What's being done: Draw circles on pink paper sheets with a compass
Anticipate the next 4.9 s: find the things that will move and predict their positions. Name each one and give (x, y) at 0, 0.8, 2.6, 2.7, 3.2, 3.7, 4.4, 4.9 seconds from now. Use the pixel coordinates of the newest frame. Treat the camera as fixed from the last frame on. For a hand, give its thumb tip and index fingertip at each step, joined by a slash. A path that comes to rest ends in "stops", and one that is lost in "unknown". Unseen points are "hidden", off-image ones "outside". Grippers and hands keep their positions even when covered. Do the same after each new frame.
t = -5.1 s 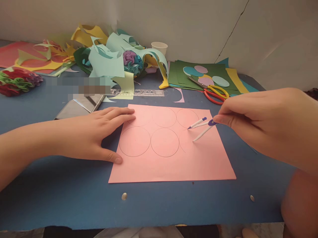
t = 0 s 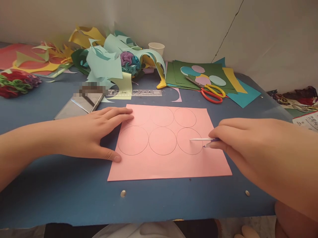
white and blue drawing compass: hidden (194, 124) (241, 69) (237, 72) (192, 97) (186, 99) (111, 103) (128, 105)
pink paper sheet with six circles: (168, 141) (168, 141) (179, 73) (182, 76) (179, 73) stops
pink paper sheet: hidden hidden (178, 145) (178, 145) (177, 146) (168, 150) (162, 145) (162, 145)
left hand: (122, 153)/(131, 115) (120, 155)/(131, 115) (171, 66)/(166, 62) (172, 76)/(168, 68) (147, 131)/(146, 106) (129, 149)/(138, 117) (122, 134)/(118, 122) (124, 117)/(128, 114)

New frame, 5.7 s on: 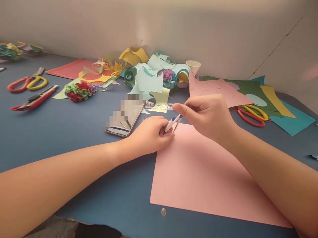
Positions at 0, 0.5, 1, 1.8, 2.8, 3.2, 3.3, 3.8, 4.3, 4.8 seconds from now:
white and blue drawing compass: (174, 122) (174, 120) (172, 120) (174, 121) (176, 117) (169, 122) (170, 119) (185, 130) (169, 126) (171, 132)
left hand: (170, 134)/(162, 136) (169, 133)/(165, 138) (170, 133)/(168, 138) (174, 138)/(169, 133) (166, 160)/(161, 119) (167, 160)/(161, 121) (166, 160)/(161, 119) (167, 161)/(163, 121) stops
right hand: (170, 105)/(193, 120) (173, 105)/(190, 118) (176, 111)/(176, 112) (182, 110)/(181, 116) (183, 108)/(188, 117) (177, 109)/(175, 120) (177, 105)/(177, 115) (192, 125)/(207, 135) (174, 110)/(186, 125) (180, 124)/(199, 136)

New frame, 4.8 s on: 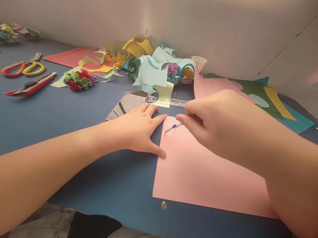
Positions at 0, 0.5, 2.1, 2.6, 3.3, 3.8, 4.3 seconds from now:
white and blue drawing compass: (175, 126) (189, 115) hidden (182, 113) (177, 126) (190, 149) (188, 143)
right hand: (185, 118)/(205, 130) (198, 102)/(197, 110) unknown

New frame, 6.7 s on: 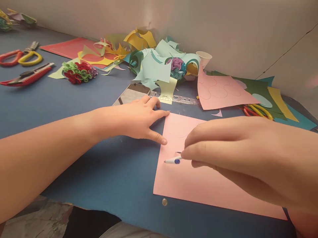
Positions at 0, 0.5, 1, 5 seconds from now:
white and blue drawing compass: (176, 159) hidden hidden (187, 167)
left hand: (167, 142)/(168, 113) (167, 133)/(168, 113) (167, 141)/(174, 138) (159, 134)/(169, 126)

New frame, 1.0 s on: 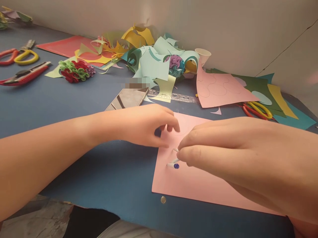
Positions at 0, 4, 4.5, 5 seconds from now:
left hand: (166, 139)/(173, 136) (158, 133)/(168, 125) (165, 138)/(167, 125) (159, 158)/(170, 124)

